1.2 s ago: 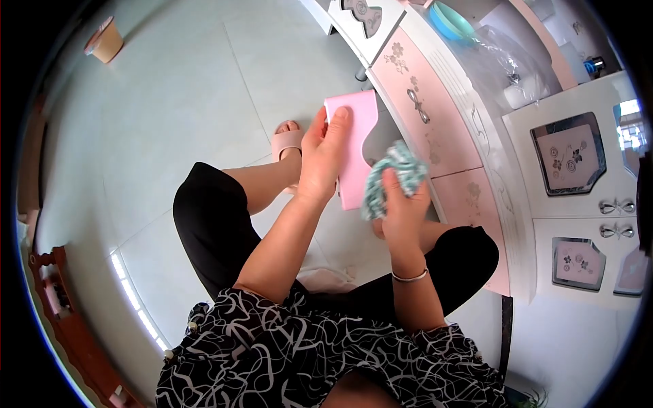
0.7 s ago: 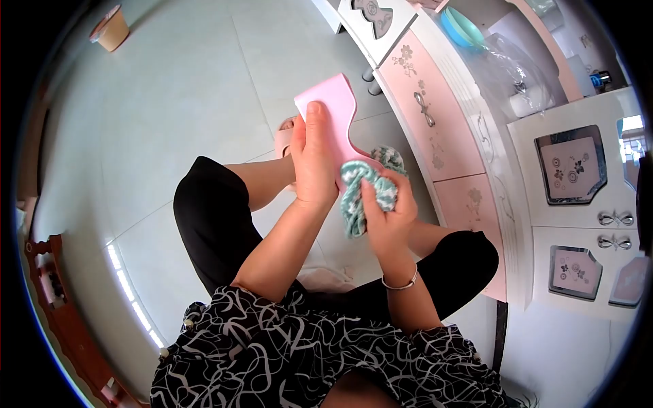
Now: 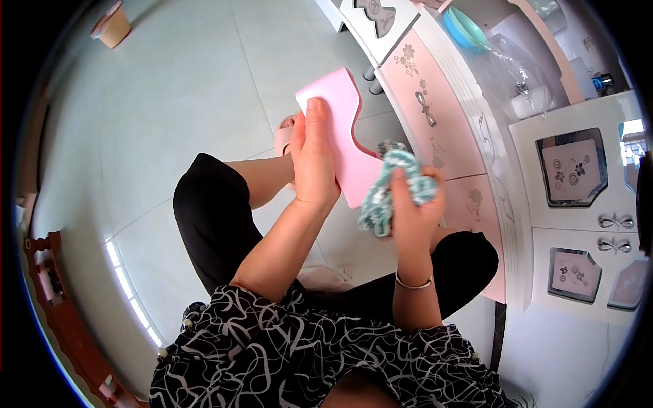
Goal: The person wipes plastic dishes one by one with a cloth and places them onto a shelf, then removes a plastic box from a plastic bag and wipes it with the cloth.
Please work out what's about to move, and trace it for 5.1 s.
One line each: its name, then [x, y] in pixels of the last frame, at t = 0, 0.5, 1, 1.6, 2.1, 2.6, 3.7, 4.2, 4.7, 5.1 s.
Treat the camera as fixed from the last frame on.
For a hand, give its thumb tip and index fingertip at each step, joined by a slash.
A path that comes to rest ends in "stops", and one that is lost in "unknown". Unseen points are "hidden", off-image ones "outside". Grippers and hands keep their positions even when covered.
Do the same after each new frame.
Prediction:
pink plastic box: [341, 140] [350, 142] [355, 161] [341, 180] [335, 184] [342, 182] [386, 180] [409, 179] [425, 181] [431, 173]
green and white striped cloth: [394, 188] [438, 187] [478, 209] [454, 211] [441, 213] [391, 222] [390, 207] [387, 223] [382, 220] [388, 226]
left hand: [308, 101]/[329, 102] [317, 98]/[347, 103] [317, 108]/[367, 113] [331, 130]/[376, 125] [320, 135]/[374, 127] [336, 132]/[376, 130] [384, 167]/[391, 145] [393, 179]/[402, 155] [413, 177]/[409, 159] [400, 174]/[405, 143]
right hand: [396, 171]/[408, 177] [470, 168]/[456, 163] [513, 223]/[527, 183] [466, 212]/[493, 175] [451, 212]/[478, 180] [394, 229]/[414, 193] [397, 179]/[397, 165] [406, 193]/[402, 176] [394, 196]/[393, 180] [405, 193]/[406, 171]

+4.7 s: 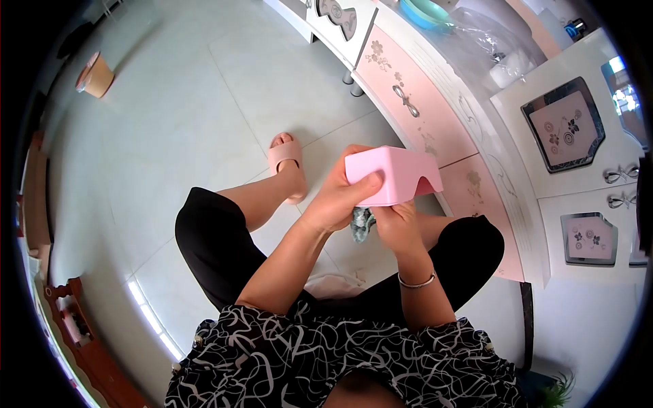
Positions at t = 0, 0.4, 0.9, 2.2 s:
pink plastic box: [395, 174] [400, 166] [410, 185] [373, 148]
green and white striped cloth: [361, 221] [368, 226] [359, 231] [369, 236]
left hand: [377, 173]/[378, 156] [365, 173]/[370, 141] [375, 161]/[377, 165] [329, 144]/[351, 146]
right hand: [369, 196]/[365, 180] [380, 190]/[377, 169] [375, 195]/[374, 179] [367, 211]/[362, 206]

